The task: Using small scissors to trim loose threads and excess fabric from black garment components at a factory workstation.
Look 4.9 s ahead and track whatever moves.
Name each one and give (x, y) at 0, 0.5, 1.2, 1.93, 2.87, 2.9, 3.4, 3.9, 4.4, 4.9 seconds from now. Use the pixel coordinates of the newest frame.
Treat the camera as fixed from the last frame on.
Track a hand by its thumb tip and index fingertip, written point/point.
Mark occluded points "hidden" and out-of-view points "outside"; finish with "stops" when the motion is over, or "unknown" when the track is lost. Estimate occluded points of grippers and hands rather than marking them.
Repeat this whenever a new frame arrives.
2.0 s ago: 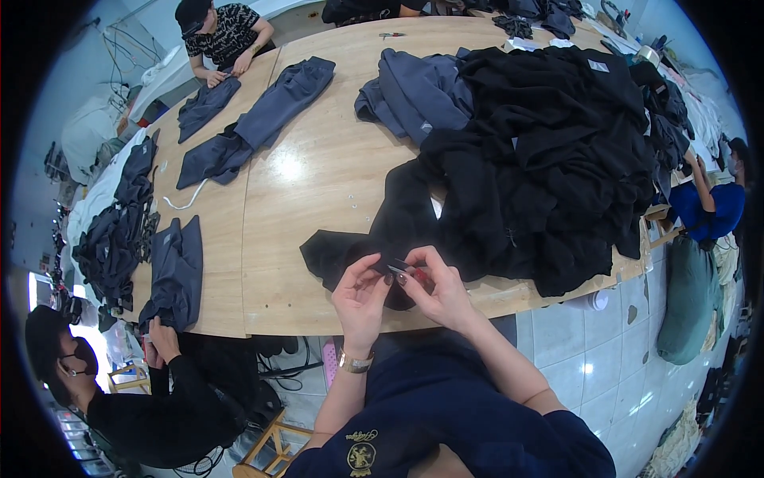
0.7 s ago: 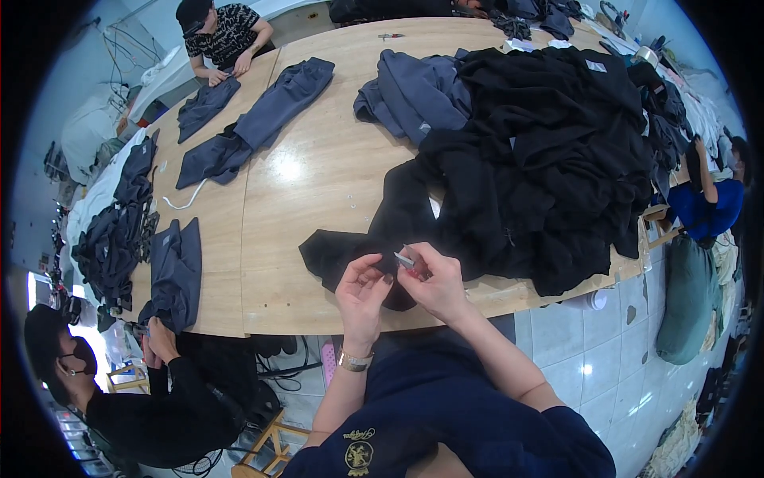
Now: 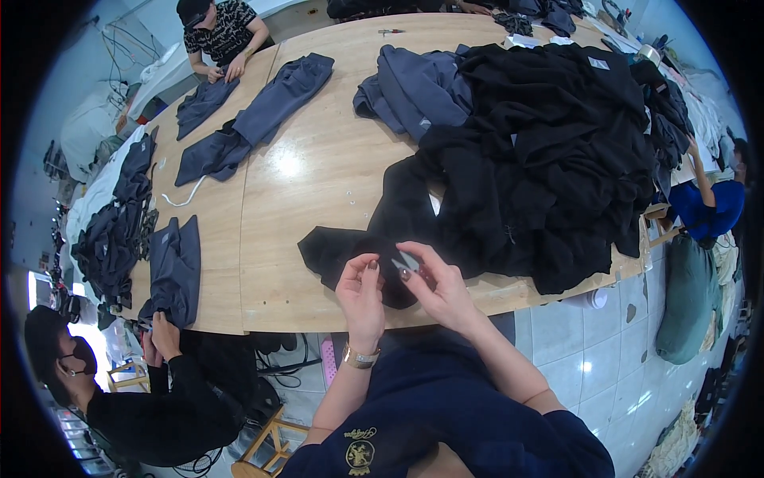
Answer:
left hand: (373, 265)/(375, 256) (374, 266)/(378, 261) (380, 267)/(371, 260) (372, 269)/(372, 261) (374, 270)/(373, 263) (374, 270)/(372, 263) (375, 272)/(373, 258) (377, 277)/(373, 258) (379, 277)/(376, 260) (391, 280)/(376, 253)
right hand: (408, 274)/(404, 247) (404, 282)/(404, 244) (413, 286)/(415, 247) (402, 286)/(403, 248) (402, 282)/(402, 250) (405, 277)/(406, 247) (402, 283)/(411, 268) (400, 286)/(415, 276) (408, 270)/(408, 261) (400, 274)/(394, 256)

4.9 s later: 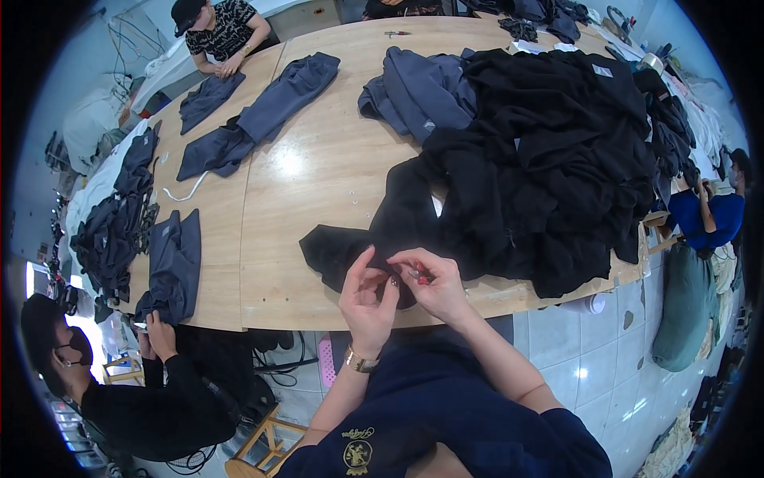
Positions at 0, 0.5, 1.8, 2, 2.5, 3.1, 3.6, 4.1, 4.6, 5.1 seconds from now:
red-handled thread snips: (417, 275) (412, 271) (404, 270) (402, 273) (408, 280) (436, 248) (439, 256) (426, 246) (420, 257) (430, 253)
left hand: (393, 280)/(378, 253) (385, 273)/(372, 247) (392, 278)/(381, 252) (392, 278)/(380, 254) (399, 283)/(382, 255) (386, 273)/(376, 265) (370, 266)/(385, 264) (379, 274)/(396, 268) (386, 275)/(397, 274) (383, 267)/(395, 269)
right hand: (401, 274)/(396, 256) (407, 281)/(416, 270) (403, 283)/(417, 277) (405, 283)/(415, 277) (402, 281)/(398, 261) (411, 257)/(413, 264) (419, 261)/(420, 255) (411, 265)/(412, 268) stops

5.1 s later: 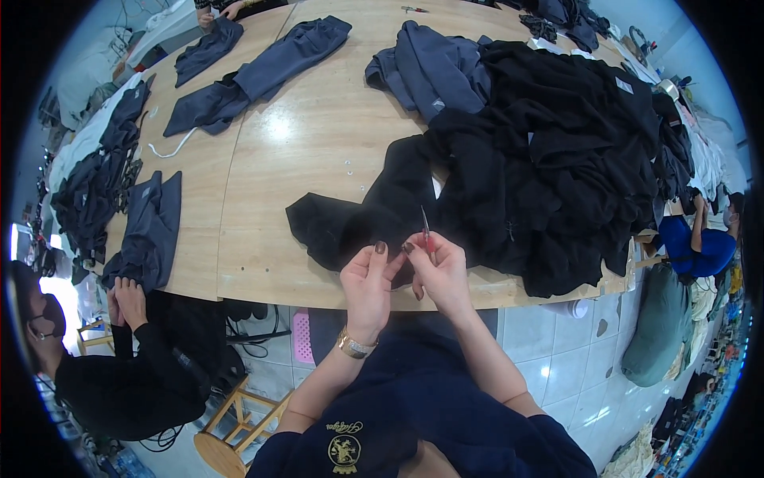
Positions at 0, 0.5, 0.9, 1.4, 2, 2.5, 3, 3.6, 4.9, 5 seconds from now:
red-handled thread snips: (427, 237) (418, 240) (442, 237) (427, 235) (424, 233) (424, 234) (422, 237) (410, 251) (430, 229) (418, 232)
right hand: (410, 248)/(407, 248) (406, 248)/(411, 245) (420, 245)/(421, 249) (406, 247)/(411, 251) (404, 248)/(409, 251) (406, 250)/(408, 252) (413, 249)/(421, 246) (403, 263)/(421, 248) (417, 240)/(425, 240) (408, 245)/(416, 238)

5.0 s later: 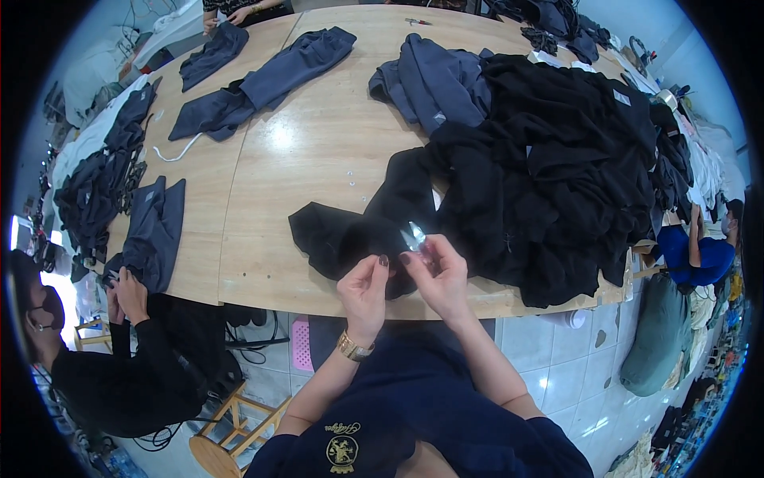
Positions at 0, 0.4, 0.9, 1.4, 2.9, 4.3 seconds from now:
red-handled thread snips: (418, 243) (434, 251) (409, 264) (408, 255) (435, 244) (420, 255)
right hand: (408, 255)/(415, 248) (413, 255)/(415, 245) (400, 271)/(421, 273) (399, 262)/(418, 265) (403, 252)/(409, 254) (408, 249)/(408, 238)

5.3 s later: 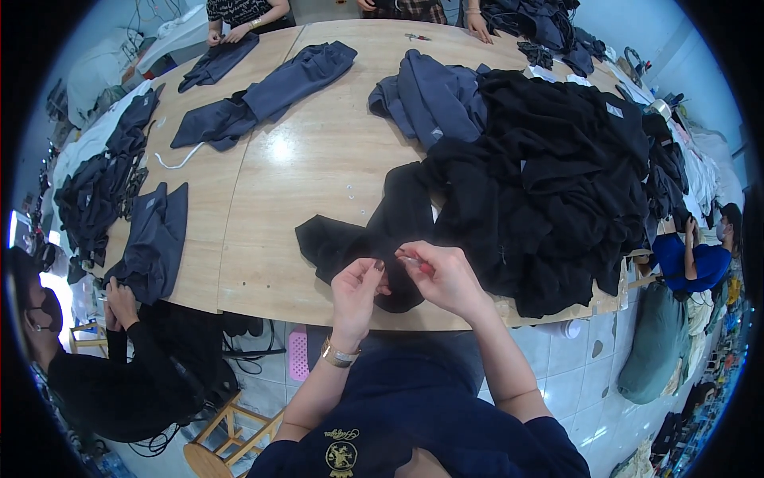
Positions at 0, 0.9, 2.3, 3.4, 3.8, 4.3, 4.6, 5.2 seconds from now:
red-handled thread snips: (417, 264) (417, 270) (411, 276) (411, 275) (410, 269) (403, 284) (431, 272) (414, 273)
right hand: (412, 264)/(406, 252) (412, 277)/(416, 265) (406, 286)/(414, 263) (404, 286)/(413, 266) (406, 279)/(413, 264) (404, 281)/(405, 267) (413, 268)/(418, 260) (402, 286)/(418, 267)

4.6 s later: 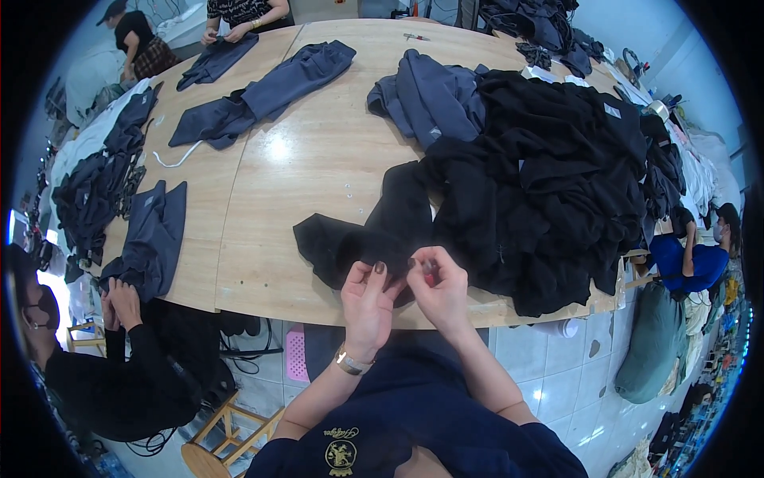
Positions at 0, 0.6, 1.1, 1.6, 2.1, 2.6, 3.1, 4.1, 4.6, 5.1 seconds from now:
red-handled thread snips: (429, 270) (411, 272) (403, 271) (403, 272) (430, 248) (395, 283) (419, 266) (411, 263) (403, 264) (405, 264)
left hand: (380, 266)/(379, 264) (370, 266)/(370, 268) (371, 268)/(374, 274) (371, 269)/(373, 273) (372, 269)/(378, 268) (374, 267)/(386, 266) (362, 261)/(373, 256) (373, 273)/(380, 264) (385, 275)/(390, 274) (381, 276)/(389, 278)
right hand: (411, 267)/(415, 258) (400, 285)/(415, 265) (396, 280)/(412, 275) (394, 282)/(416, 279) (410, 258)/(419, 249) (395, 267)/(398, 257) (405, 278)/(415, 265) (403, 276)/(420, 268) (399, 276)/(418, 267) (398, 260)/(397, 250)

